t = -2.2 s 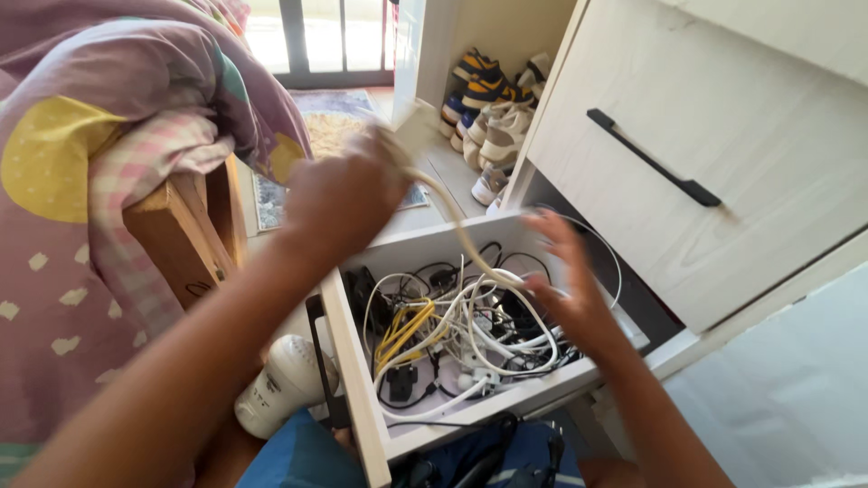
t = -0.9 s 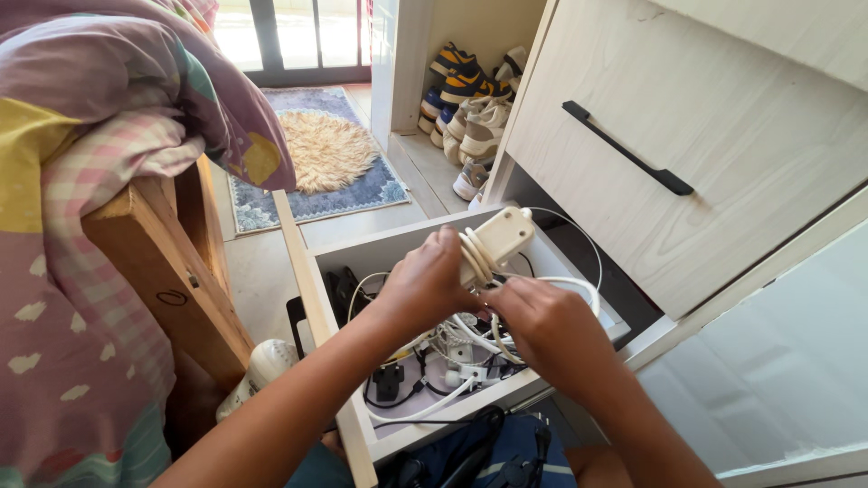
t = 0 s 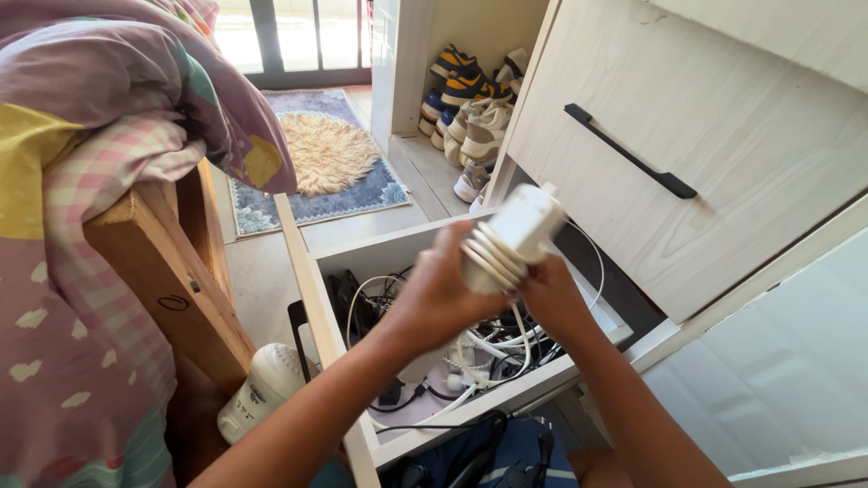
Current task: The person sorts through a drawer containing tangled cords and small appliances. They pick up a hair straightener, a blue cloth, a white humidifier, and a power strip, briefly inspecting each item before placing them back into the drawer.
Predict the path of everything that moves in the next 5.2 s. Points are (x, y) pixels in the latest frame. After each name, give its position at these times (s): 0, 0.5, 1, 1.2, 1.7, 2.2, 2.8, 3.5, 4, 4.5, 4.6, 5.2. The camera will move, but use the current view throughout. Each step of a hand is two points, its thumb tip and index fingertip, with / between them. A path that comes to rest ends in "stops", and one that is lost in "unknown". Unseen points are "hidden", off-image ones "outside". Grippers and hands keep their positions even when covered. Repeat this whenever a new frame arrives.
white power strip with cord: (495, 253) (444, 291) (486, 316) (498, 261) (452, 220) (463, 291) (505, 278) (474, 279) (461, 310) (475, 346) (475, 335) (445, 258)
left hand: (506, 303)/(472, 229) (466, 290)/(460, 261) (486, 333)/(501, 241) (502, 300)/(492, 231) (475, 259)/(423, 224) (518, 312)/(480, 282) (522, 314)/(456, 218) (483, 313)/(463, 233) (472, 335)/(466, 270) (465, 348)/(472, 290) (474, 371)/(454, 307) (456, 276)/(420, 260)
right hand: (509, 262)/(495, 258) (489, 299)/(502, 280) (498, 273)/(496, 273) (498, 279)/(490, 259) (549, 280)/(564, 268) (477, 268)/(492, 257) (512, 262)/(493, 256) (492, 333)/(490, 318) (475, 341)/(475, 312) (486, 326)/(475, 301) (490, 327)/(484, 307) (518, 308)/(525, 313)

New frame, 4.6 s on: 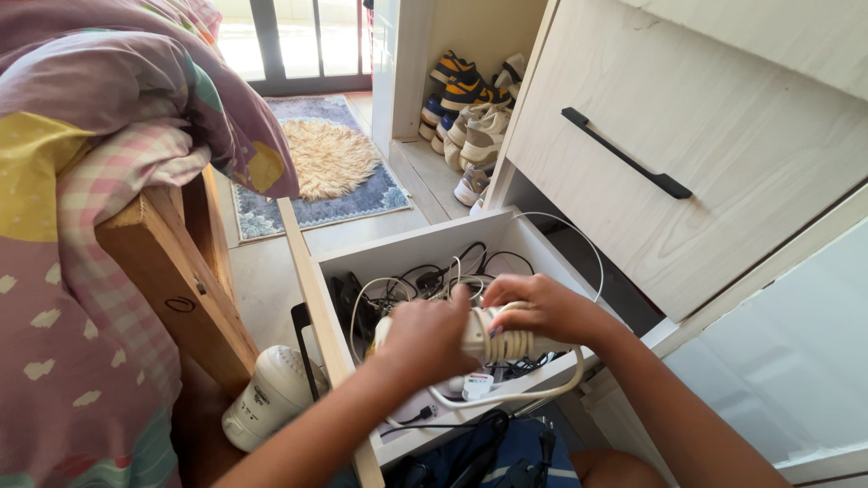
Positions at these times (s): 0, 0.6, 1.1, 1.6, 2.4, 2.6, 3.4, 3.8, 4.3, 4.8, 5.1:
white power strip with cord: (479, 335) (449, 259) (475, 290) (499, 304) (473, 259) (474, 268) (456, 288) (516, 281) (481, 271) (483, 312) (475, 310)
left hand: (477, 371)/(457, 307) (460, 277)/(424, 261) (469, 275)/(448, 287) (497, 351)/(494, 257) (481, 281)/(467, 219) (470, 295)/(468, 235) (460, 324)/(477, 254) (512, 311)/(503, 239) (467, 261)/(453, 243) (481, 347)/(465, 252) (473, 358)/(484, 255)
right hand: (493, 327)/(487, 307) (521, 308)/(528, 313) (498, 266)/(509, 258) (504, 265)/(496, 279) (502, 299)/(498, 292) (505, 302)/(508, 283) (530, 262)/(518, 261) (514, 270)/(505, 261) (487, 298)/(501, 288) (488, 294)/(499, 279) (496, 277)/(492, 272)

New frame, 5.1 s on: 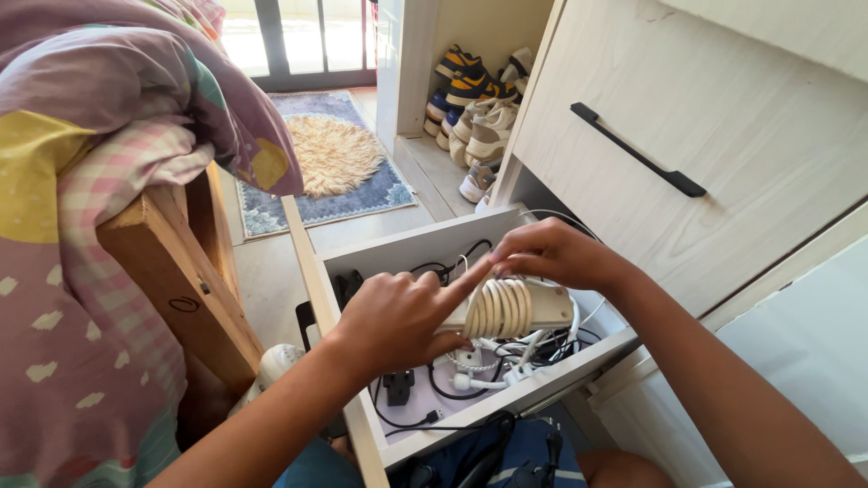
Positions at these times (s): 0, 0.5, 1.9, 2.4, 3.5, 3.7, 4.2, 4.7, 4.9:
white power strip with cord: (481, 309) (475, 227) (493, 229) (524, 364) (499, 455) stops
thick white coiled hose: (533, 346) (533, 346) (533, 346) (533, 346) (533, 346) (533, 346) (533, 346) (492, 288) (499, 278)
yellow cable: hidden (402, 345) (402, 345) (402, 345) (399, 329) (400, 326) (400, 320) (423, 316) (426, 304)
left hand: (479, 359)/(491, 253) (483, 278)/(439, 215) (482, 288)/(463, 218) (521, 452)/(541, 362) (430, 285)/(413, 289) (426, 286)/(411, 292) (434, 306)/(416, 303) (437, 332)/(423, 321) (441, 344)/(429, 333)
right hand: (503, 276)/(499, 271) (493, 289)/(482, 276) (526, 297)/(508, 270) (527, 415)/(522, 333) (477, 362)/(464, 354) (446, 325)/(433, 309) (488, 338)/(459, 322) (508, 348)/(500, 327) (505, 313)/(504, 297)

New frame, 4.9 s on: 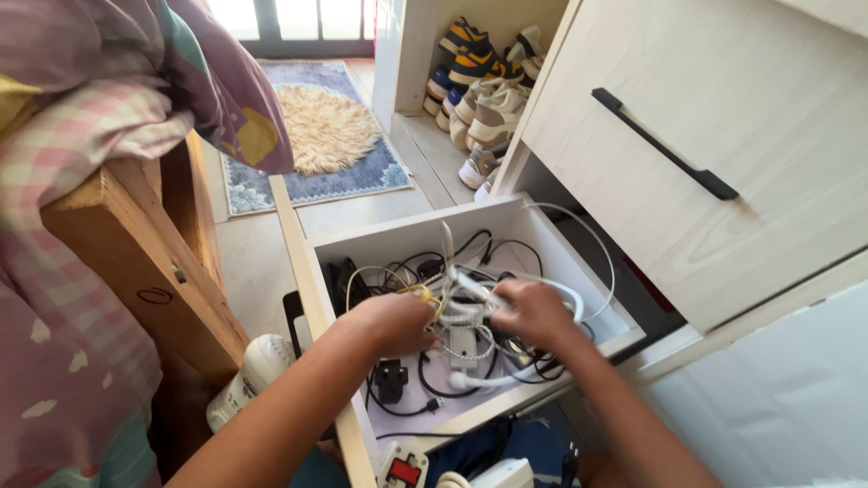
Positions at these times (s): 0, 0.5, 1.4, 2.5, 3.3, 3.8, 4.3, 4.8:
thick white coiled hose: (518, 301) (486, 257) (478, 209) (589, 214) (507, 314) stops
yellow cable: (420, 305) (405, 319) stops
thin black cable: hidden hidden (448, 225) (492, 300) (445, 261) (403, 159) (494, 265) (524, 265)
left hand: (435, 346)/(422, 334) (476, 229)/(476, 238) (414, 169)/(429, 195) (485, 275)/(453, 218) (438, 234)/(449, 222) (410, 79)/(422, 127) (494, 262)/(494, 252) (517, 312)/(492, 303)
right hand: (503, 314)/(502, 296) (476, 268)/(470, 244) (505, 261)/(520, 239) (697, 187)/(691, 174) (471, 300)/(486, 272) (468, 330)/(495, 291) (493, 283)/(502, 244) (564, 240)/(560, 220)

